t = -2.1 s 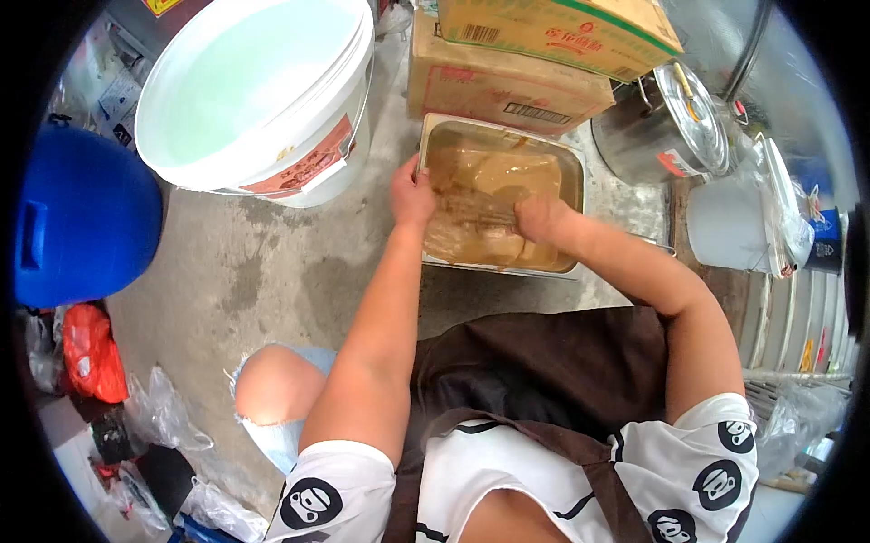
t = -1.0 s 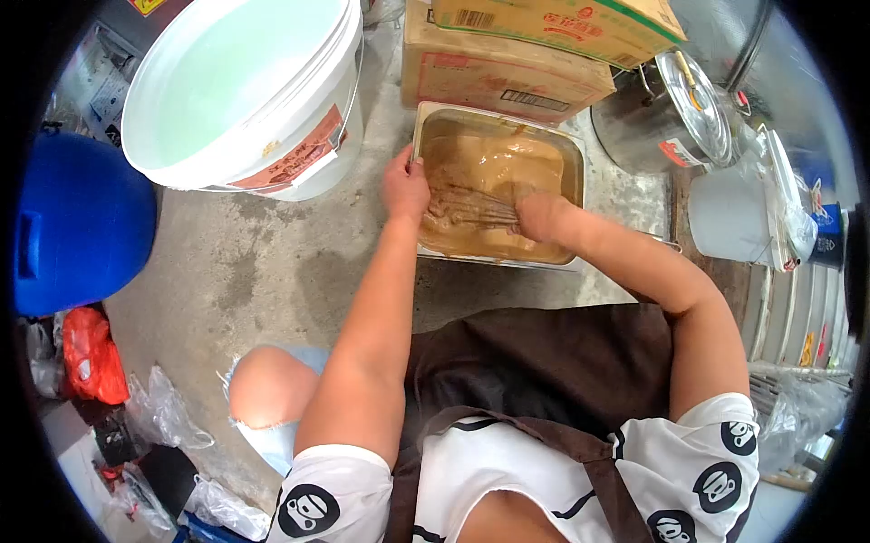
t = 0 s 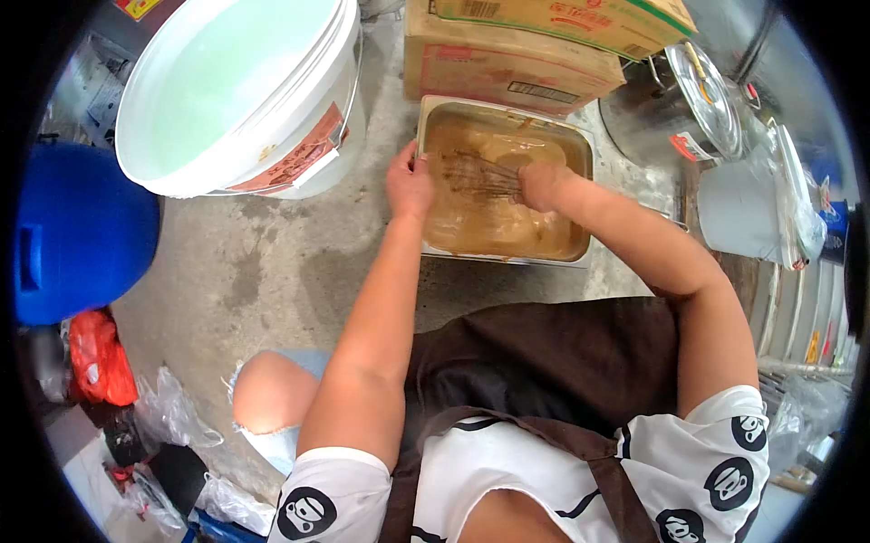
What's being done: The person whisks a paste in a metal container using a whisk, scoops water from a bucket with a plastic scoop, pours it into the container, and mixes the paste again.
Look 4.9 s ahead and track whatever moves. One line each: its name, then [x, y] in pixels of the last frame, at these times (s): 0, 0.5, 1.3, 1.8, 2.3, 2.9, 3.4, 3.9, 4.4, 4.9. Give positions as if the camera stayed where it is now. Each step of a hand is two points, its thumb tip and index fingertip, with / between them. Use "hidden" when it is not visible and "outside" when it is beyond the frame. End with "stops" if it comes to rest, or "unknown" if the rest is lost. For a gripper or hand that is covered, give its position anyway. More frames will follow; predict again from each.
large metal whisk: [517, 182] [580, 221] [524, 227] [590, 193] [515, 195] [587, 213] [529, 181] [573, 226] [534, 172] [553, 229]
right hand: [519, 195]/[529, 189] [593, 229]/[597, 225] [525, 246]/[541, 231] [603, 201]/[602, 197] [514, 212]/[530, 203] [601, 222]/[602, 218] [522, 200]/[540, 190] [585, 240]/[589, 233] [538, 189]/[545, 182] [564, 239]/[566, 233]

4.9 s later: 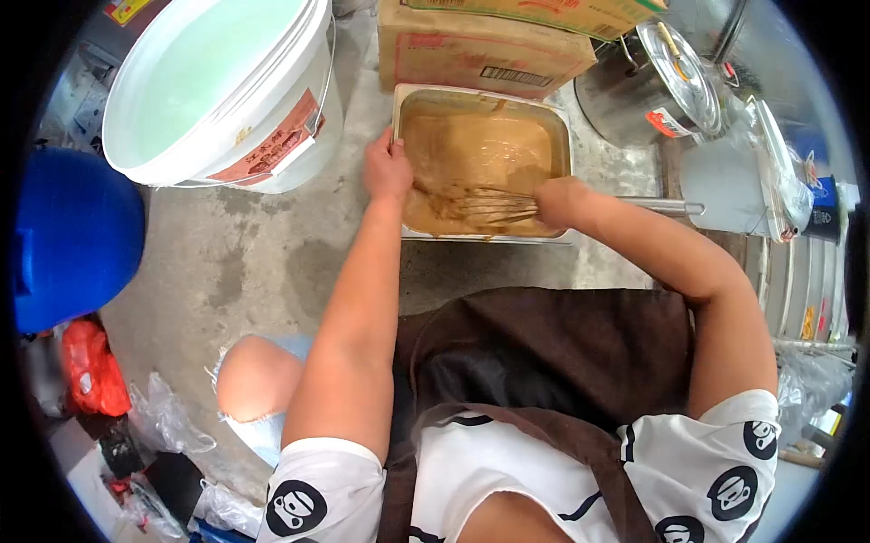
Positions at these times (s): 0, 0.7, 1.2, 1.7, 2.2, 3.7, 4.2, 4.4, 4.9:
large metal whisk: [531, 205] [497, 172] [572, 192] [505, 163] [551, 200] [545, 150] [505, 199] [555, 198] [579, 211]
right hand: [543, 214]/[544, 209] [492, 184]/[505, 173] [581, 200]/[585, 195] [496, 177]/[513, 167] [562, 212]/[569, 206] [558, 155]/[560, 154] [515, 206]/[520, 200] [558, 212]/[566, 200] [585, 220]/[599, 211]

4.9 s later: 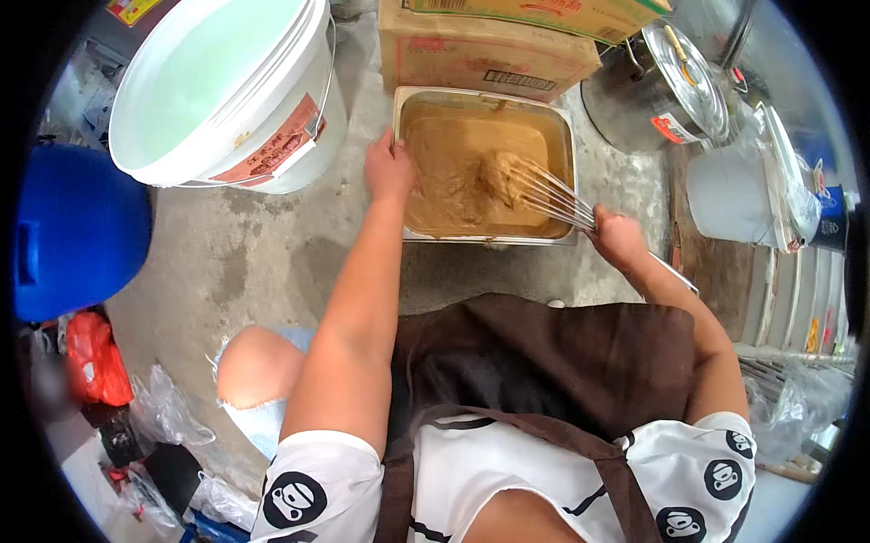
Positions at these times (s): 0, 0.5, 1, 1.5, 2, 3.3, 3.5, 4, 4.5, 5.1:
large metal whisk: [582, 217] [581, 231] [578, 224] [558, 187] [557, 213] stops
orange plastic scoop: hidden hidden hidden outside outside [193, 55] [192, 26] outside [559, 147] [527, 3]
rectangular metal container of paste: [487, 166] [485, 167] [486, 167] [486, 167] [482, 158] [462, 158] [466, 158] [479, 162] [483, 166] [473, 161]
right hand: [585, 227]/[601, 218] [587, 239]/[599, 230] [584, 237]/[595, 228] [560, 180]/[571, 163] outside [213, 25]/[216, 34] outside/[222, 3] outside/[530, 2] [609, 135]/[609, 128] [612, 2]/[599, 3]

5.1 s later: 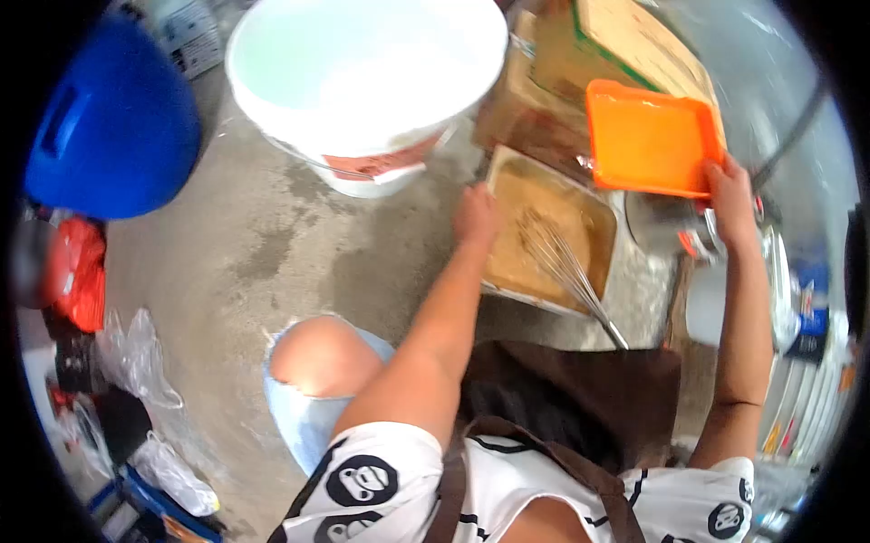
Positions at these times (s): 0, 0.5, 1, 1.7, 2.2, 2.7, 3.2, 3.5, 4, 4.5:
large metal whisk: [582, 288] [582, 288] [582, 288] [582, 288] [582, 288] [582, 288] [582, 288] [566, 282] [575, 279] [550, 237]
orange plastic scoop: [652, 141] [413, 12] [355, 25] [623, 94] [619, 247] [697, 155] [657, 47] hidden hidden hidden
right hand: [704, 161]/[694, 156] outside [402, 13]/[398, 20] [675, 123]/[665, 127] [650, 254]/[649, 252] [734, 187]/[727, 176] [689, 81]/[701, 82] [571, 282]/[576, 250] [593, 295]/[593, 267] [558, 246]/[567, 232]

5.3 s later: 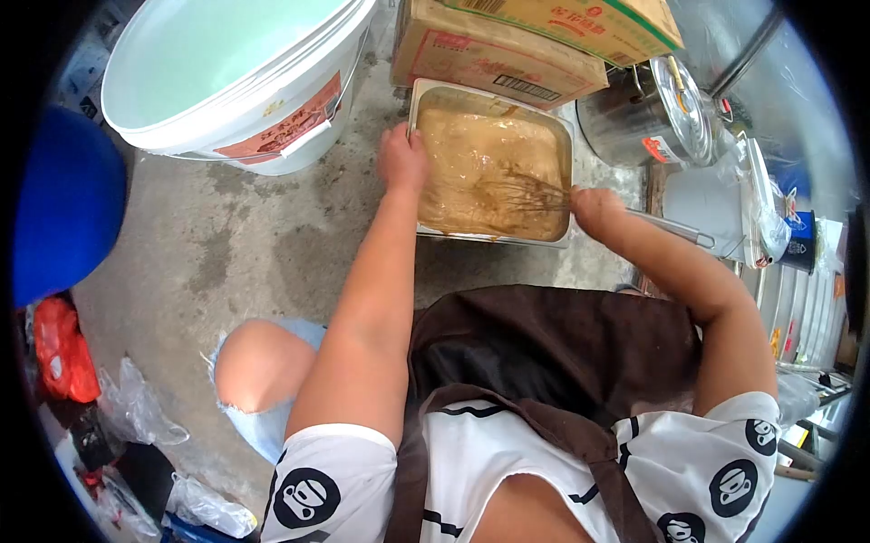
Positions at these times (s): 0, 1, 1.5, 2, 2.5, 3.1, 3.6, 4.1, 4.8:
large metal whisk: [567, 201] [499, 153] [531, 206] [573, 172] [532, 147] [513, 197] [572, 189] [526, 149] [506, 193]
right hand: [578, 212]/[581, 203] [503, 165]/[512, 161] [549, 220]/[550, 218] [587, 175]/[589, 174] [535, 151]/[537, 147] [534, 212]/[533, 209] [589, 197]/[588, 194] [531, 156]/[540, 155] [519, 209]/[522, 202]

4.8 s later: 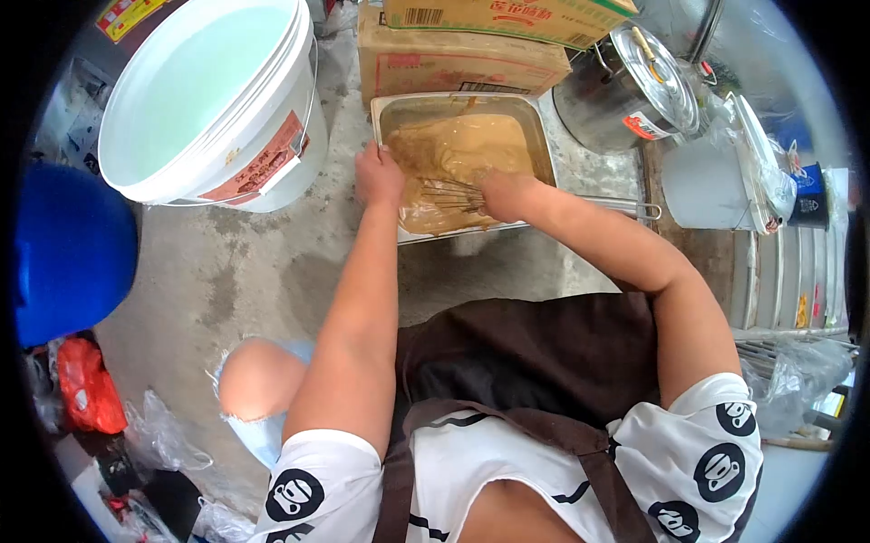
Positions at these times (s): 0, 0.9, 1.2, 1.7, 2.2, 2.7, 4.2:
large metal whisk: [485, 198] [519, 149] [477, 151] [491, 198] [552, 173] [485, 147] [525, 142]
right hand: [493, 211]/[497, 204] [528, 158]/[530, 156] [486, 161]/[489, 160] [501, 210]/[505, 206] [562, 177]/[564, 176] [492, 155]/[496, 153] [531, 143]/[532, 142]

